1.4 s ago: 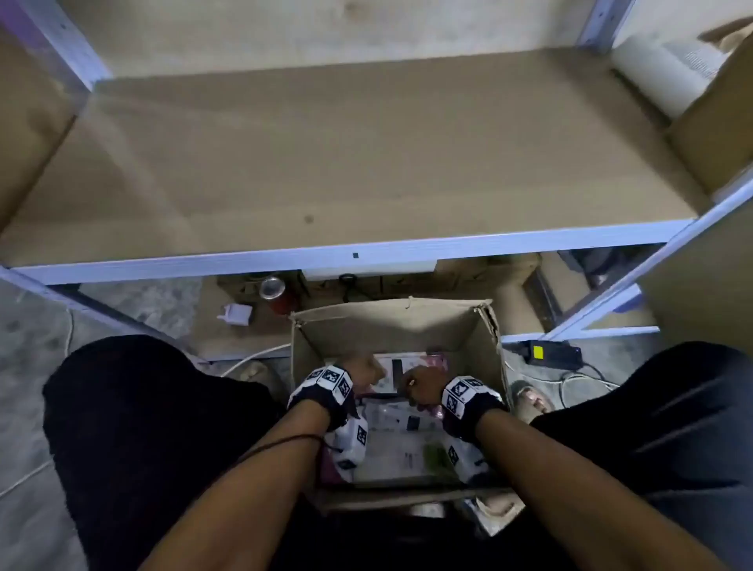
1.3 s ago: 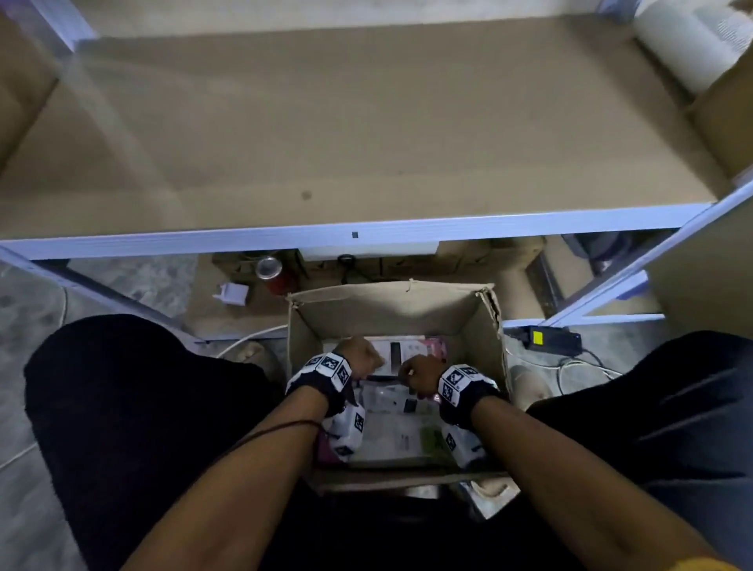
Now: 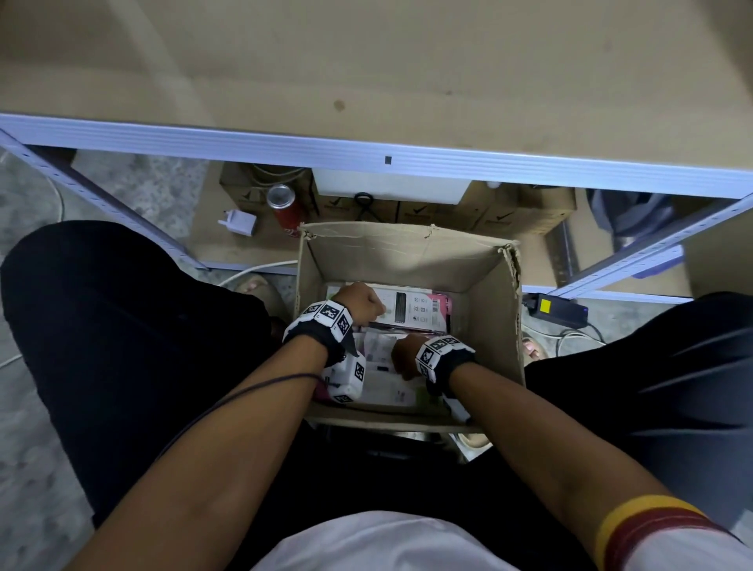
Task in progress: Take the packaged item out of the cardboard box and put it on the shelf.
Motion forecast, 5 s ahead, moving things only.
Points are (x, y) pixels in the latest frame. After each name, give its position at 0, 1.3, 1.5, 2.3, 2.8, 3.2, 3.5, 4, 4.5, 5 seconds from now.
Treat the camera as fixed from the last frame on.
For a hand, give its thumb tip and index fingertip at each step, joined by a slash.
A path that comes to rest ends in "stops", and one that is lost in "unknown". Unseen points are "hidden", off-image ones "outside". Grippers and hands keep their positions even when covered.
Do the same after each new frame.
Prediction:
cream packets with green label and pink end: (384, 385) (414, 286) (415, 290) (419, 280) (411, 279) (475, 274) (536, 205) (581, 126) (414, 38) outside
bunch of pink and white packets: hidden (406, 375) (407, 376) (416, 378) (420, 360) (417, 318) (417, 255) (366, 61) (291, 37) outside
left hand: (386, 309)/(382, 316) (370, 362)/(373, 331) (375, 358)/(375, 341) (401, 347)/(408, 351) (421, 325)/(432, 331) (423, 282)/(426, 279) (411, 199)/(421, 193) (288, 64)/(302, 50) (229, 42)/(238, 34) outside
right hand: (409, 374)/(403, 358) (447, 265)/(446, 269) (446, 267)/(444, 273) (449, 254)/(445, 258) (451, 244)/(443, 245) (494, 215)/(483, 220) (606, 144)/(582, 142) (638, 118)/(643, 130) (453, 62)/(452, 79) outside

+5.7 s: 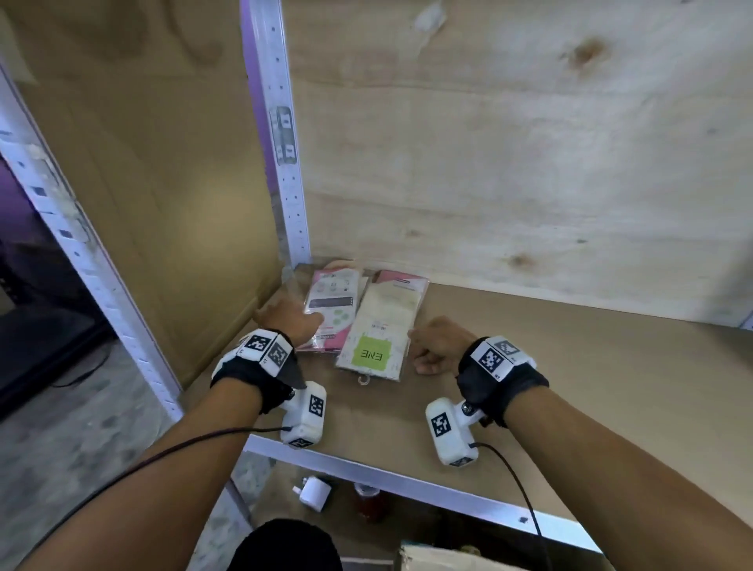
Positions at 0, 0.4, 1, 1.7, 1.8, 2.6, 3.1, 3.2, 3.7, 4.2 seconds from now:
bunch of pink and white packets: (331, 306) (327, 336) stops
left hand: (321, 315)/(313, 304) (407, 385)/(406, 378) outside outside outside outside outside outside outside outside
right hand: (410, 336)/(411, 344) (472, 436)/(472, 437) outside outside outside outside outside unknown

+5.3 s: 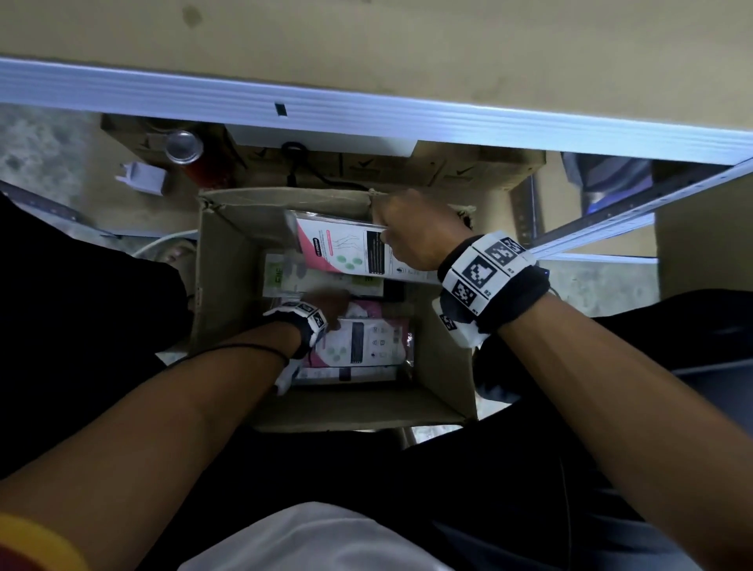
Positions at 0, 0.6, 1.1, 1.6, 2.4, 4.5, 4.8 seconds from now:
pink and white packet with black stripe: (356, 247) (358, 249) (357, 248) (358, 252) (349, 266) outside outside
pink and white packets with black stripe: (356, 343) (350, 365) (350, 362) (352, 366) (346, 375) outside outside
left hand: (338, 324)/(345, 296) (331, 339)/(332, 337) (323, 341)/(330, 334) (325, 346)/(330, 336) (332, 322)/(347, 322) outside outside
right hand: (391, 231)/(384, 230) (389, 225)/(384, 227) (387, 226)/(379, 225) (389, 226)/(382, 228) (379, 230)/(370, 210) outside outside

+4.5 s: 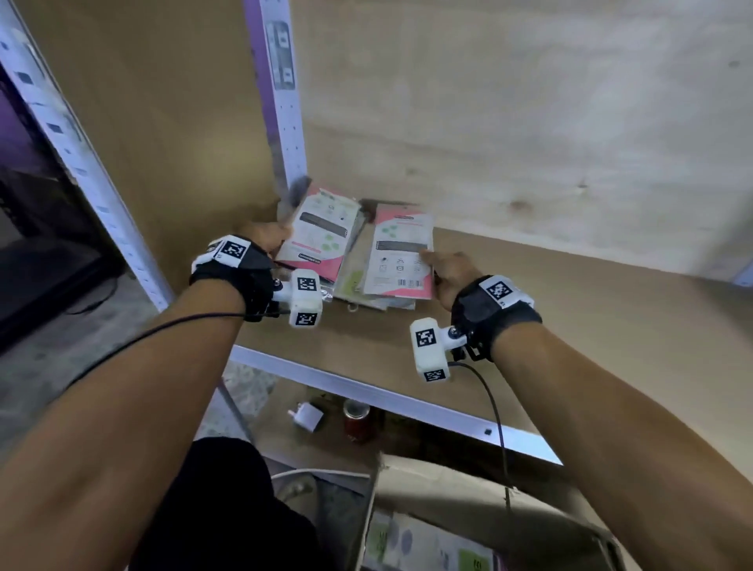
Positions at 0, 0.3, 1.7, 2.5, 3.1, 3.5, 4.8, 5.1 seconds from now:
pink and white packet with black stripe: (399, 251) (382, 251) (386, 288) stops
pink and white packets with black stripe: (320, 230) (323, 231) (325, 275) stops
cream ENE packets with pink and black end: outside outside outside outside (445, 558) (451, 565) outside (504, 555)
left hand: (290, 227)/(282, 235) (290, 237)/(283, 238) outside (429, 563)/outside (427, 565)/outside (426, 569)/outside outside outside
right hand: (416, 260)/(415, 267) (394, 253)/(403, 262) outside outside/(453, 547) outside/(455, 547) outside/(461, 551) outside/(481, 569) (504, 567)/(500, 557)

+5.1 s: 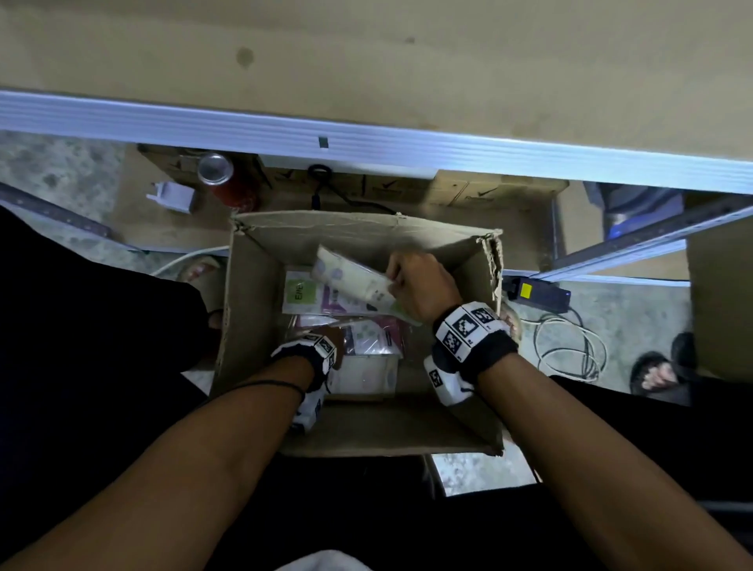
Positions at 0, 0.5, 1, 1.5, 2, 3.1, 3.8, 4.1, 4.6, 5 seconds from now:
cream ENE packets with pink and black end: (362, 284) (359, 281) (358, 266) (385, 271) (565, 174) outside outside outside outside outside
cream packet with green ENE label: (362, 373) (364, 376) (365, 354) (351, 344) (246, 274) outside outside outside outside outside
left hand: (333, 361)/(335, 335) (335, 366)/(345, 348) (359, 338)/(358, 339) (336, 317)/(330, 311) (220, 134)/(193, 120) outside outside outside outside (25, 27)/(66, 53)
right hand: (396, 287)/(392, 281) (393, 282)/(392, 278) (397, 265)/(393, 258) (419, 254)/(405, 242) (585, 95)/(583, 25) outside outside outside outside (242, 119)/(258, 135)

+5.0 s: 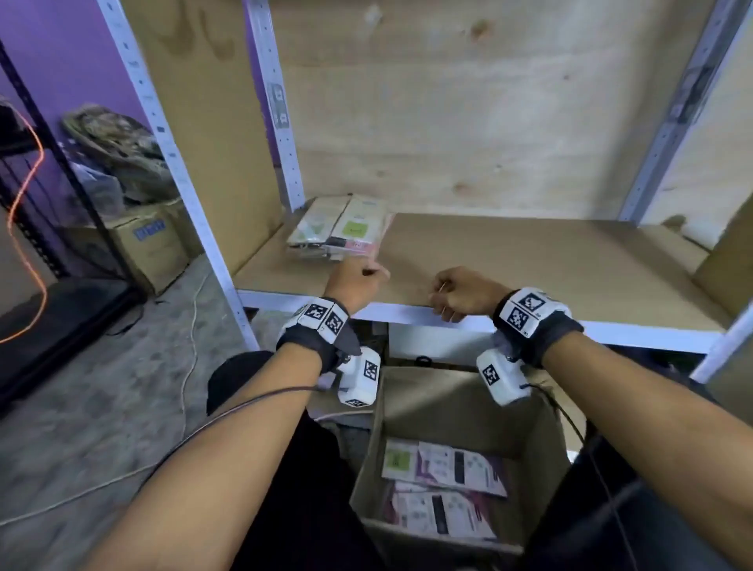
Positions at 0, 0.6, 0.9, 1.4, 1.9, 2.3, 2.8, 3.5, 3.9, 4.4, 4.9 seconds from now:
white packet with black stripe and pink trim: (440, 514) (440, 514) (440, 514) (433, 512) (432, 534) (440, 531) (439, 531) (445, 542) (464, 548) stops
left hand: (384, 275)/(386, 281) (434, 403)/(435, 413) (438, 443)/(430, 452) (415, 443)/(413, 458) (418, 451)/(413, 464) (423, 450)/(416, 465) (421, 452)/(413, 463) (434, 449)/(428, 463) (438, 446)/(417, 432) unknown
right hand: (430, 298)/(434, 303) (471, 421)/(466, 430) (458, 456)/(463, 464) (441, 493)/(428, 473) (440, 507)/(423, 477) (442, 490)/(441, 486) (443, 497)/(438, 482) (442, 501)/(441, 484) (466, 511)/(458, 494) (474, 512)/(469, 514) (472, 513)/(468, 515)

